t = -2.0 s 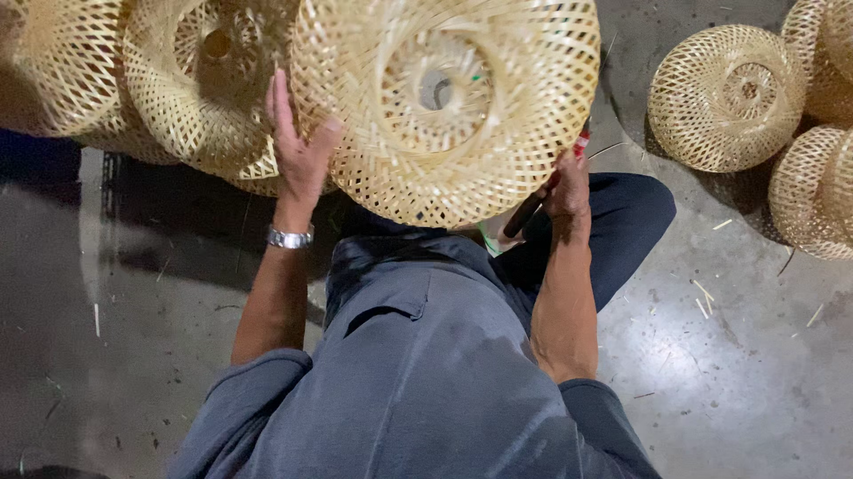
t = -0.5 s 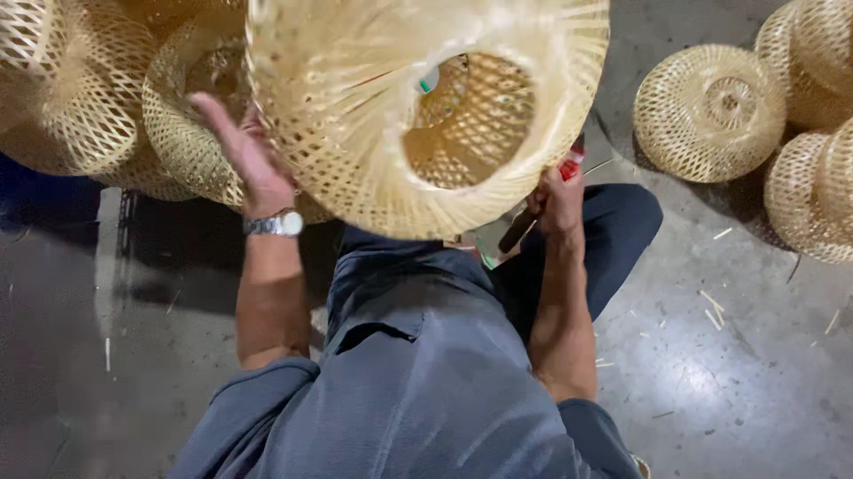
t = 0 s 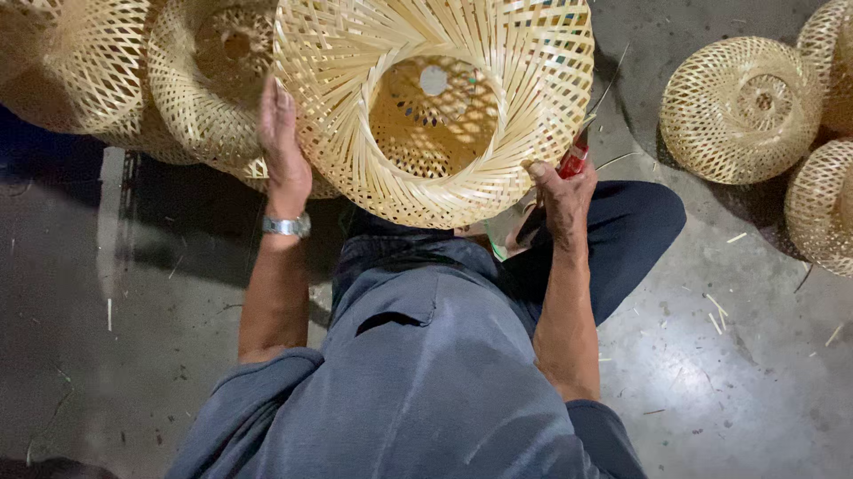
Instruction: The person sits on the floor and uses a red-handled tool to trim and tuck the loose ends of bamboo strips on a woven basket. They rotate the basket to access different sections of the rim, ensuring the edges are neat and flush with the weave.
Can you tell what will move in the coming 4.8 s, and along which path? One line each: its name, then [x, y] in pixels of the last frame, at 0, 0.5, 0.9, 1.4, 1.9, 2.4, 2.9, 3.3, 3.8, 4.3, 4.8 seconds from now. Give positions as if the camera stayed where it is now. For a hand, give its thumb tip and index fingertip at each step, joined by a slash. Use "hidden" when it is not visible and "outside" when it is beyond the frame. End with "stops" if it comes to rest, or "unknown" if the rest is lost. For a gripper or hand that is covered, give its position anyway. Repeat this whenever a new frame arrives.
woven bamboo basket: [433, 96] [437, 83] [414, 59] [414, 76] [420, 98] [411, 99] [408, 101] [393, 97] [410, 97] [379, 89] [405, 96]
red-handled knife: [562, 178] [568, 176] [588, 206] [622, 177] [594, 173] [582, 182] [569, 192] [564, 187] [546, 187] [569, 176] [596, 177]
left hand: [287, 104]/[267, 66] [393, 66]/[419, 40] [431, 29]/[447, 44] [428, 54]/[424, 60] [441, 50]/[428, 73] [458, 67]/[447, 93] [460, 76]/[458, 82] [465, 75]/[440, 119] [475, 81]/[464, 111] [491, 76]/[491, 121] [484, 85]/[457, 126]
right hand: [532, 162]/[550, 135] [534, 166]/[555, 141] [630, 170]/[612, 141] [583, 148]/[617, 115] [566, 150]/[587, 132] [567, 167]/[588, 140] [560, 171]/[575, 149] [545, 167]/[568, 138] [525, 186]/[559, 133] [523, 172]/[587, 112] [549, 178]/[512, 126]

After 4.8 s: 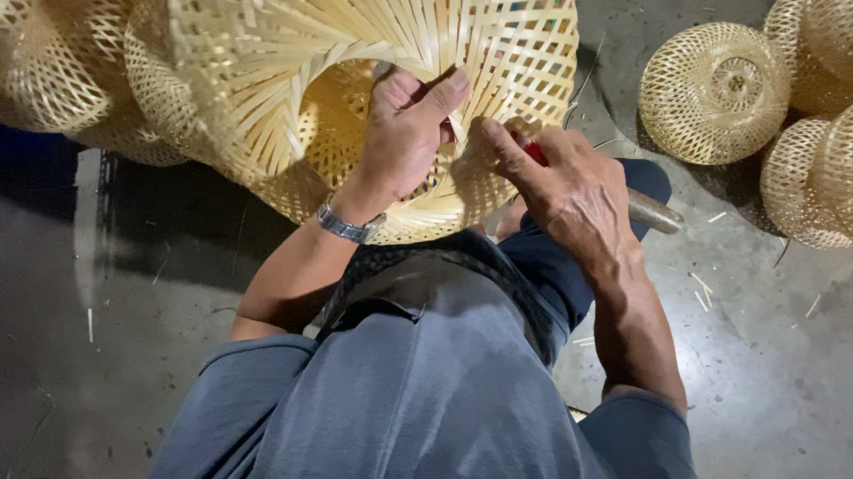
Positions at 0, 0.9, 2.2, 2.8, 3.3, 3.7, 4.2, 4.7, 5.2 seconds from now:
woven bamboo basket: [376, 100] [410, 128] [419, 140] [418, 142] [414, 138] [412, 138] [412, 140] [414, 138] [422, 129]
red-handled knife: [566, 168] [555, 203] [591, 194] [512, 200] [544, 205] [550, 199] [557, 181] [561, 184] [589, 197]
left hand: [452, 85]/[429, 127] [446, 129]/[423, 145] [438, 166]/[427, 160] [453, 166]/[444, 170] [453, 172]/[444, 177] [455, 174]/[444, 177] [453, 176]/[430, 180] [472, 161]/[434, 172] [462, 153]/[418, 143]
right hand: [522, 172]/[481, 123] [509, 194]/[497, 137] [562, 177]/[582, 142] [481, 199]/[496, 124] [495, 178]/[481, 127] [506, 178]/[491, 136] [532, 147]/[513, 126] [538, 166]/[530, 134] [565, 209]/[573, 142]

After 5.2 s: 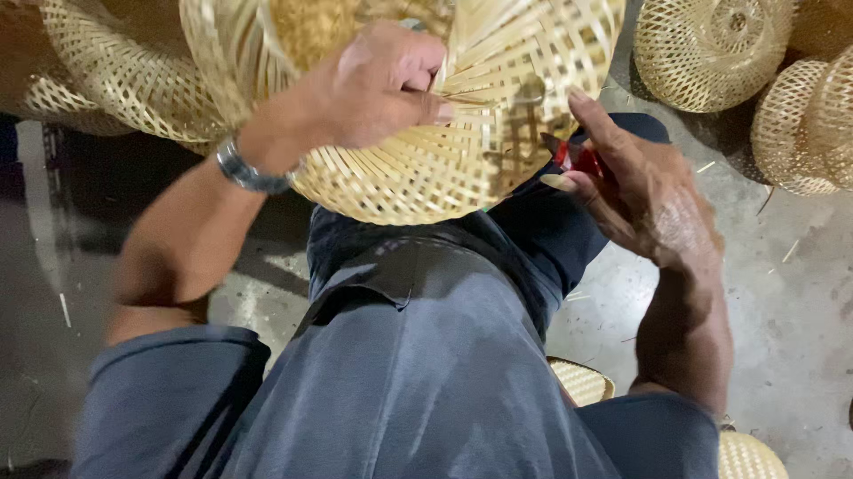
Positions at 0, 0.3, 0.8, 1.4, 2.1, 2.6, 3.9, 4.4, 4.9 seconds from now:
woven bamboo basket: [407, 82] [455, 89] [459, 104] [466, 109] [436, 78] [430, 78] [327, 57] [329, 60] [334, 60]
red-handled knife: [593, 164] [600, 159] [576, 169] [574, 174] [675, 196] [583, 149] [512, 129] [512, 136] [531, 133]
left hand: [453, 113]/[402, 100] [464, 112]/[425, 72] [454, 113]/[451, 87] [448, 113]/[455, 102] [444, 83]/[427, 65] [455, 75]/[435, 96] [442, 79]/[436, 98] [448, 81]/[448, 63] [433, 93]/[434, 75]
right hand: [565, 178]/[580, 100] [557, 179]/[538, 97] [533, 191]/[499, 138] [526, 195]/[501, 185] [684, 115]/[675, 132] [570, 107]/[560, 133] [482, 119]/[542, 55] [490, 124]/[506, 55] [512, 125]/[532, 74]

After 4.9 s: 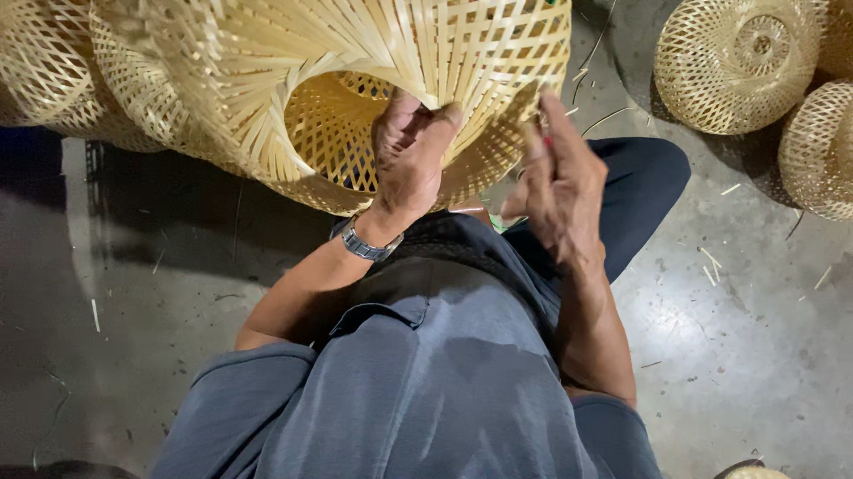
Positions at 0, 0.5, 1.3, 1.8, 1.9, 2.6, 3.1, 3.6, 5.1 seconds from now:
woven bamboo basket: [357, 82] [396, 92] [431, 91] [433, 118] [432, 118] [402, 95] [386, 103] [388, 103] [395, 120]
red-handled knife: [549, 149] [508, 160] [701, 98] [572, 148] [573, 148] [556, 160] [536, 158] [557, 167] [563, 161]
left hand: [452, 111]/[454, 94] [467, 145]/[474, 80] [487, 143]/[504, 108] [469, 108]/[464, 129] [468, 108]/[452, 143] [480, 139]/[447, 135] [469, 153]/[449, 135] [462, 158]/[442, 146] [449, 142]/[437, 136]
right hand: [530, 142]/[551, 91] [476, 165]/[497, 84] [677, 72]/[705, 1] [553, 152]/[588, 79] [555, 152]/[589, 81] [534, 159]/[569, 93] [503, 161]/[542, 92] [501, 174]/[491, 114] [517, 163]/[527, 132]

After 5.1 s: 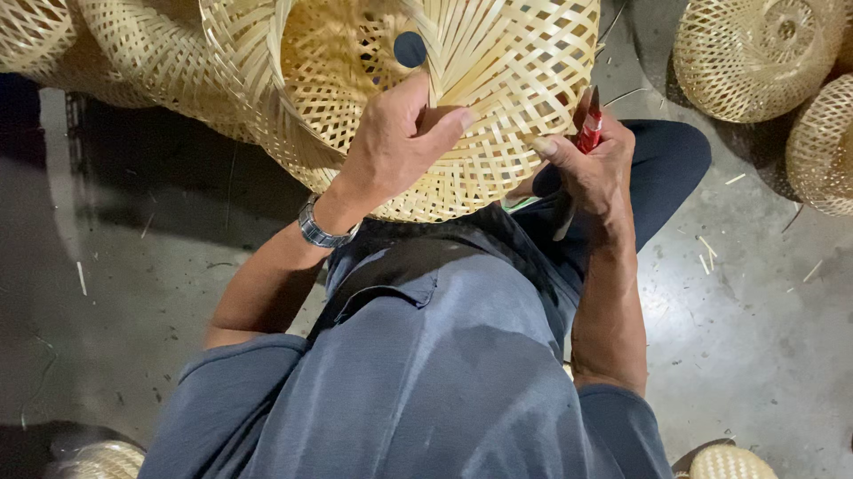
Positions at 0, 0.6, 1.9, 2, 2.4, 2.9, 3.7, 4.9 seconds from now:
woven bamboo basket: [407, 87] [407, 86] [368, 41] [380, 38] [420, 43] [437, 40] [360, 31] [403, 22]
red-handled knife: [584, 144] [591, 145] [615, 125] [622, 111] [600, 109] [600, 126] [564, 175] [629, 102]
left hand: [465, 115]/[452, 107] [432, 72]/[428, 94] [455, 37]/[466, 9] [456, 50]/[467, 31] [442, 90]/[431, 86] outside outside [475, 19]/outside
right hand: [535, 143]/[547, 108] [548, 144]/[556, 104] [610, 87]/[616, 56] [607, 90]/[630, 30] [570, 111]/[577, 41] [571, 122]/[577, 58] [455, 164]/[496, 61] [569, 93]/outside

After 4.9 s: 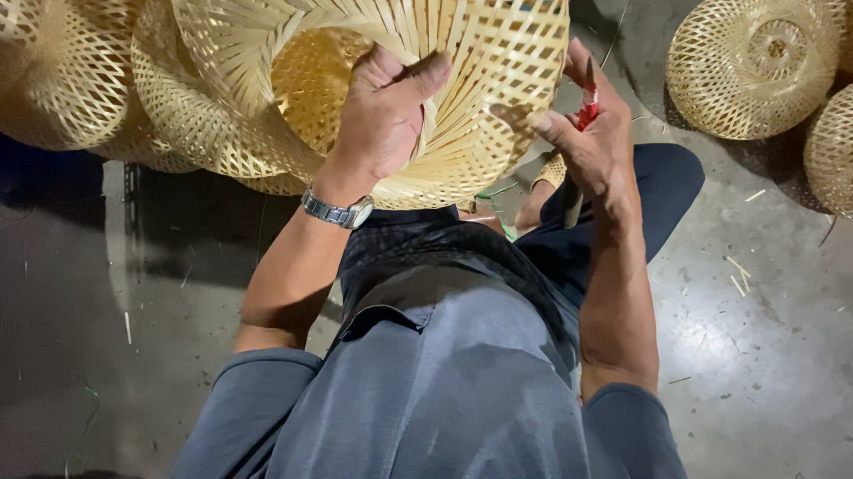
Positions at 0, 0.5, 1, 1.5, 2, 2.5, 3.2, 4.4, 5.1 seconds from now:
woven bamboo basket: [380, 82] [394, 80] [379, 65] [388, 70] [391, 60] [406, 61] [407, 54] [428, 62] [438, 42]
red-handled knife: [586, 122] [549, 152] [600, 115] [556, 114] [602, 124] [586, 148] [586, 162] [609, 154] [608, 134]
left hand: [436, 72]/[441, 49] [402, 40]/[400, 34] [400, 57]/[400, 31] [400, 79]/[402, 44] [430, 97]/[427, 46] [428, 20]/outside [473, 48]/outside [468, 78]/[481, 24] [462, 87]/[462, 46]
right hand: [529, 121]/[567, 34] [494, 154]/[529, 84] [552, 91]/[583, 41] [492, 136]/[527, 57] [572, 108]/[610, 47] [542, 116]/[587, 67] [528, 132]/[563, 113] [569, 137]/[580, 89] [597, 82]/[581, 107]

